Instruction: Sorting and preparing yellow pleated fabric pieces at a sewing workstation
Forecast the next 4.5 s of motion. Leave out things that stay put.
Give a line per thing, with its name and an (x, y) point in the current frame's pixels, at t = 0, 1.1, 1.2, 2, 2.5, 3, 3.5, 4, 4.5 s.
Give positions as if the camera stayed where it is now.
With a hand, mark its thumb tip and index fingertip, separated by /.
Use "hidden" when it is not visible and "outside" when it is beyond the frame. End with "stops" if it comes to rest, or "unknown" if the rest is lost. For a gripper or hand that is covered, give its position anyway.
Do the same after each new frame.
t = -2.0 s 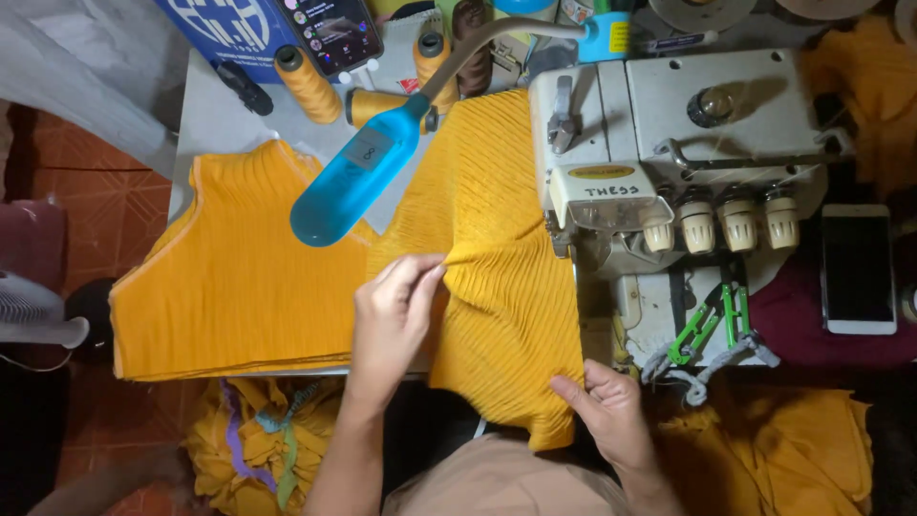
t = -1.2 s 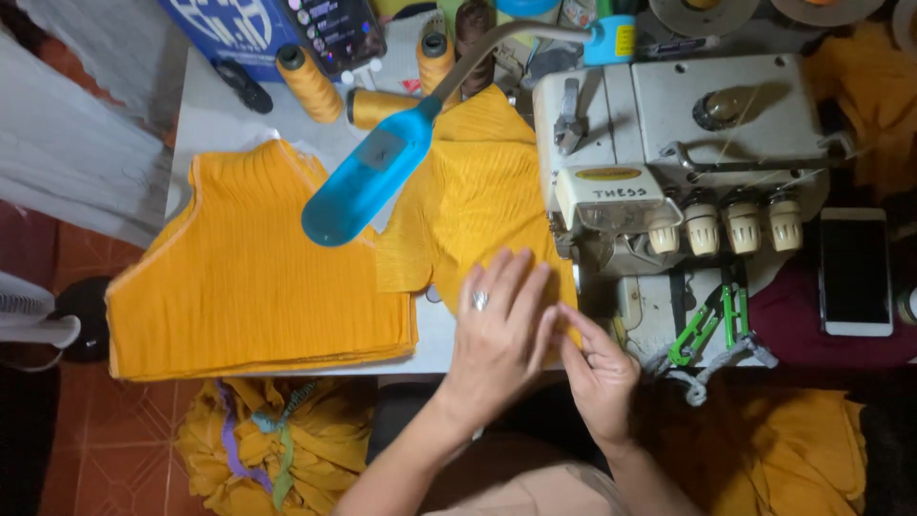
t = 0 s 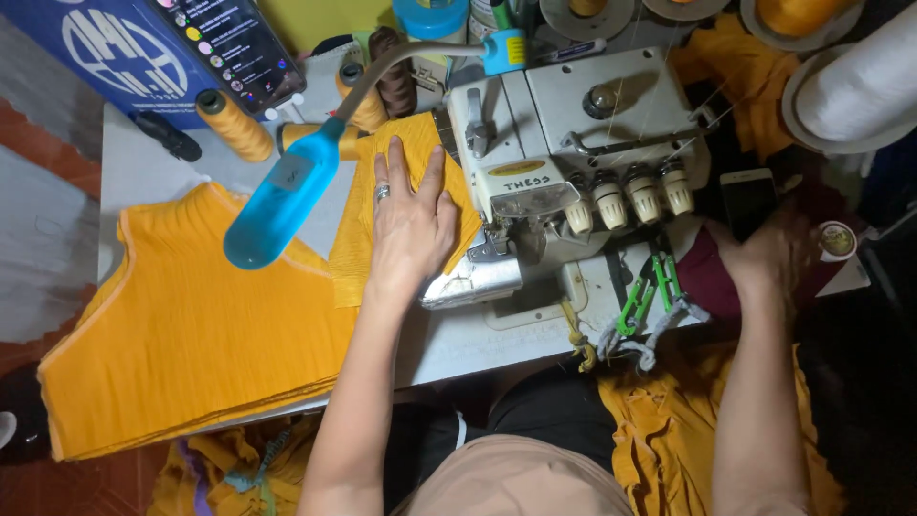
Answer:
yellow pleated fabric piece: (401, 208) (405, 209) (402, 206) (392, 248) (408, 267) (360, 271) (305, 271) (415, 288) (423, 290)
left hand: (443, 196)/(437, 149) (457, 192)/(445, 149) (458, 197)/(459, 156) (435, 264)/(403, 216) (415, 218)/(396, 193) (282, 245)/(242, 233) (120, 235)/(119, 214) (442, 261)/(452, 224) (456, 240)/(448, 237)
right hand: (710, 223)/(789, 208) (704, 297)/(742, 280) (613, 348)/(615, 337) (619, 297)/(655, 278) (583, 301)/(583, 300) (469, 303)/(459, 306) (467, 312)/(470, 312) (481, 312)/(482, 305) (490, 306)/(483, 302)

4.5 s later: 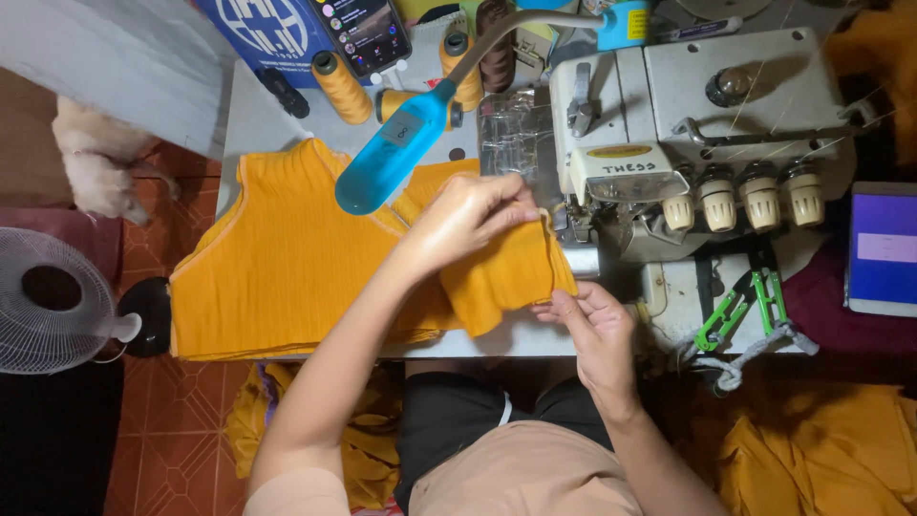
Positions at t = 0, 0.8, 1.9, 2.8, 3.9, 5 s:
yellow pleated fabric piece: (494, 265) (496, 260) (480, 242) (493, 190) (466, 239) (385, 226)
green thread snips: (768, 294) (768, 294) (768, 294) (768, 294) (626, 310) (729, 324)
left hand: (538, 218)/(529, 215) (537, 211)/(526, 211) (570, 282)/(564, 235) (567, 240)/(545, 209) (449, 196)/(447, 210) (284, 185)/(281, 180)
right hand: (559, 291)/(553, 287) (558, 288)/(547, 294) (574, 313)/(568, 345) (587, 249)/(584, 296) (633, 322)/(646, 290) (707, 317)/(728, 306)

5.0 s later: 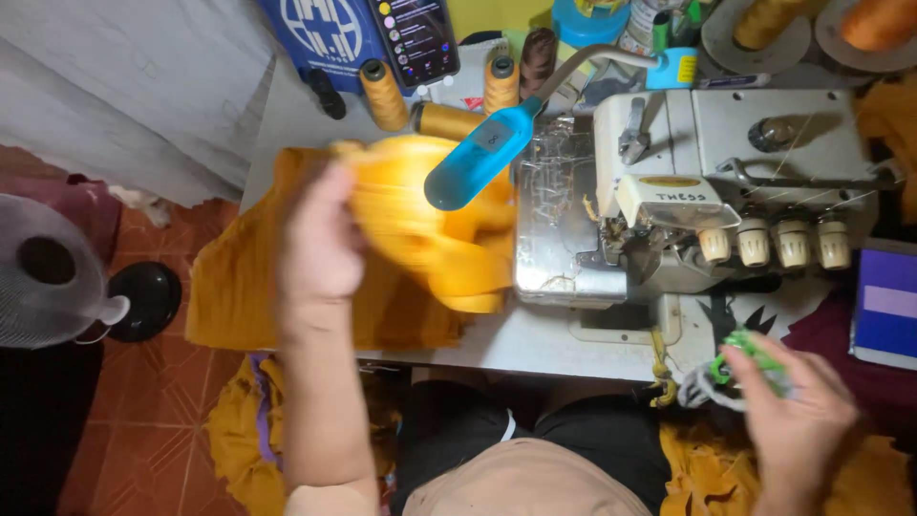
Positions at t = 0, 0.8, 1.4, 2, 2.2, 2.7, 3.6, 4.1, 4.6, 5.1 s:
yellow pleated fabric piece: (437, 229) (373, 271) (551, 362) (586, 345) (587, 340) (568, 305) (554, 258) (539, 292) (553, 272) (556, 249)
green thread snips: (754, 358) (780, 347) stops
left hand: (348, 179)/(345, 174) (484, 319)/(472, 325) (572, 227)/(554, 236) (604, 305)/(605, 266) (604, 292)/(604, 250) (591, 222)/(587, 173) (535, 96)/(534, 92) (445, 231)/(447, 205) (599, 281)/(592, 227) (588, 195)/(574, 148)
right hand: (732, 350)/(753, 341) (569, 356)/(566, 348) (589, 399)/(567, 389) (619, 403)/(600, 398) (623, 393)/(604, 389) (608, 397)/(586, 395) (599, 341)/(581, 334) (595, 393)/(587, 374) (596, 390)/(615, 355) (598, 336)/(607, 309)

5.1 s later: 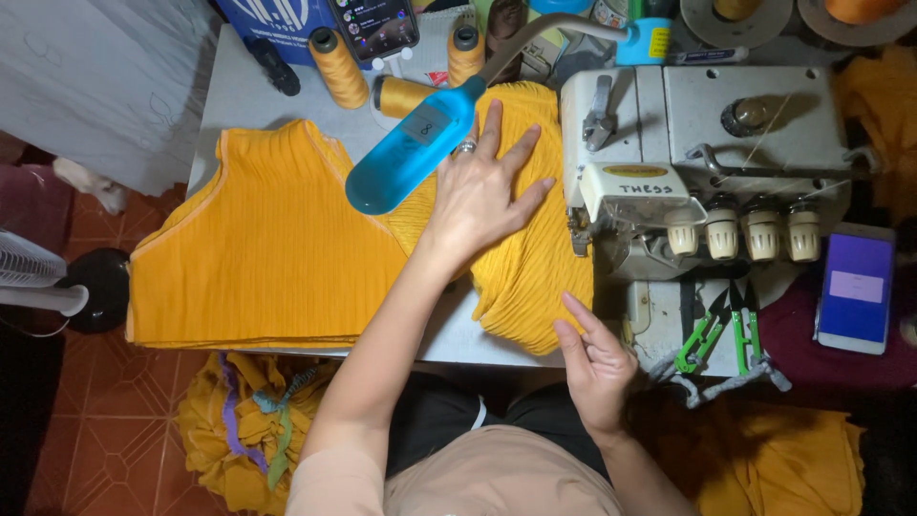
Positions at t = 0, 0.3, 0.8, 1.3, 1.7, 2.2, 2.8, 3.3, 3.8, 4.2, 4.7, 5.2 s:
yellow pleated fabric piece: (516, 236) (512, 220) (498, 194) (493, 222) (480, 225) (516, 255) (393, 242) (485, 267) (496, 269) (495, 268) (489, 269) (485, 265)
left hand: (549, 179)/(536, 126) (541, 138)/(526, 91) (470, 111)/(504, 82) (514, 206)/(526, 172) (574, 294)/(586, 257) (545, 222)/(529, 201) (263, 189)/(234, 193) (555, 271)/(545, 265) (581, 242)/(557, 233) (573, 231)/(552, 228) (551, 234)/(533, 227) (529, 216)/(536, 222)
right hand: (559, 328)/(569, 299) (561, 306)/(559, 280) (501, 295)/(515, 262) (534, 303)/(532, 294) (592, 325)/(597, 301) (565, 312)/(561, 314) (561, 314)/(560, 316) (564, 323)/(568, 310) (563, 327)/(568, 307) (608, 321)/(569, 302) (565, 322)/(573, 337) (566, 323)/(549, 342)

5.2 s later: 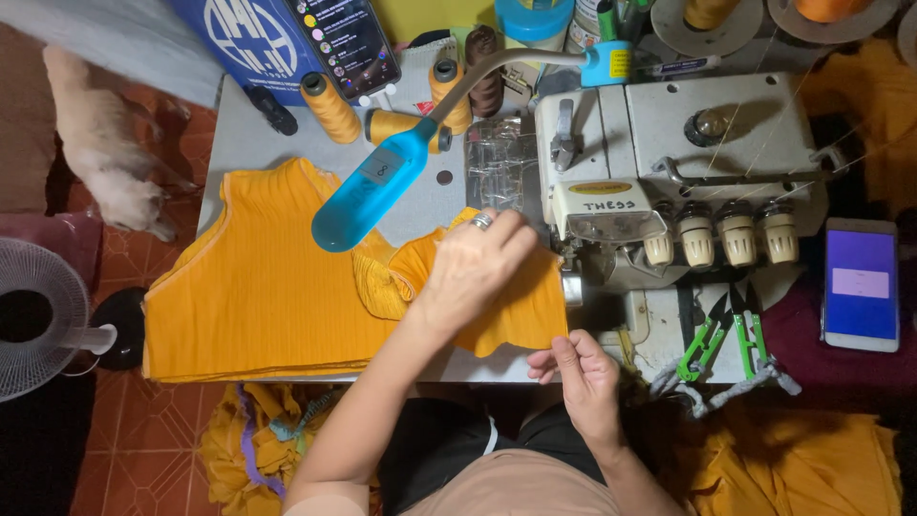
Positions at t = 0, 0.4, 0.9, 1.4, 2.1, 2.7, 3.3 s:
yellow pleated fabric piece: (473, 287) (459, 279) (460, 273) (454, 237) (429, 257) (414, 272) (415, 332)
green thread snips: (749, 333) (749, 333) (749, 333) (749, 333) (755, 344) (532, 285) (711, 347)
left hand: (511, 237)/(517, 242) (563, 328)/(559, 271) (546, 314)/(544, 291) (548, 266)/(528, 228) (466, 229)/(449, 194) (478, 287)/(463, 275) (505, 380)/(497, 371)
right hand: (557, 339)/(543, 359) (572, 350)/(565, 380) (575, 341)/(566, 377) (588, 286)/(580, 333) (760, 365)/(764, 342) (538, 296)/(541, 281) (661, 372)/(707, 315)

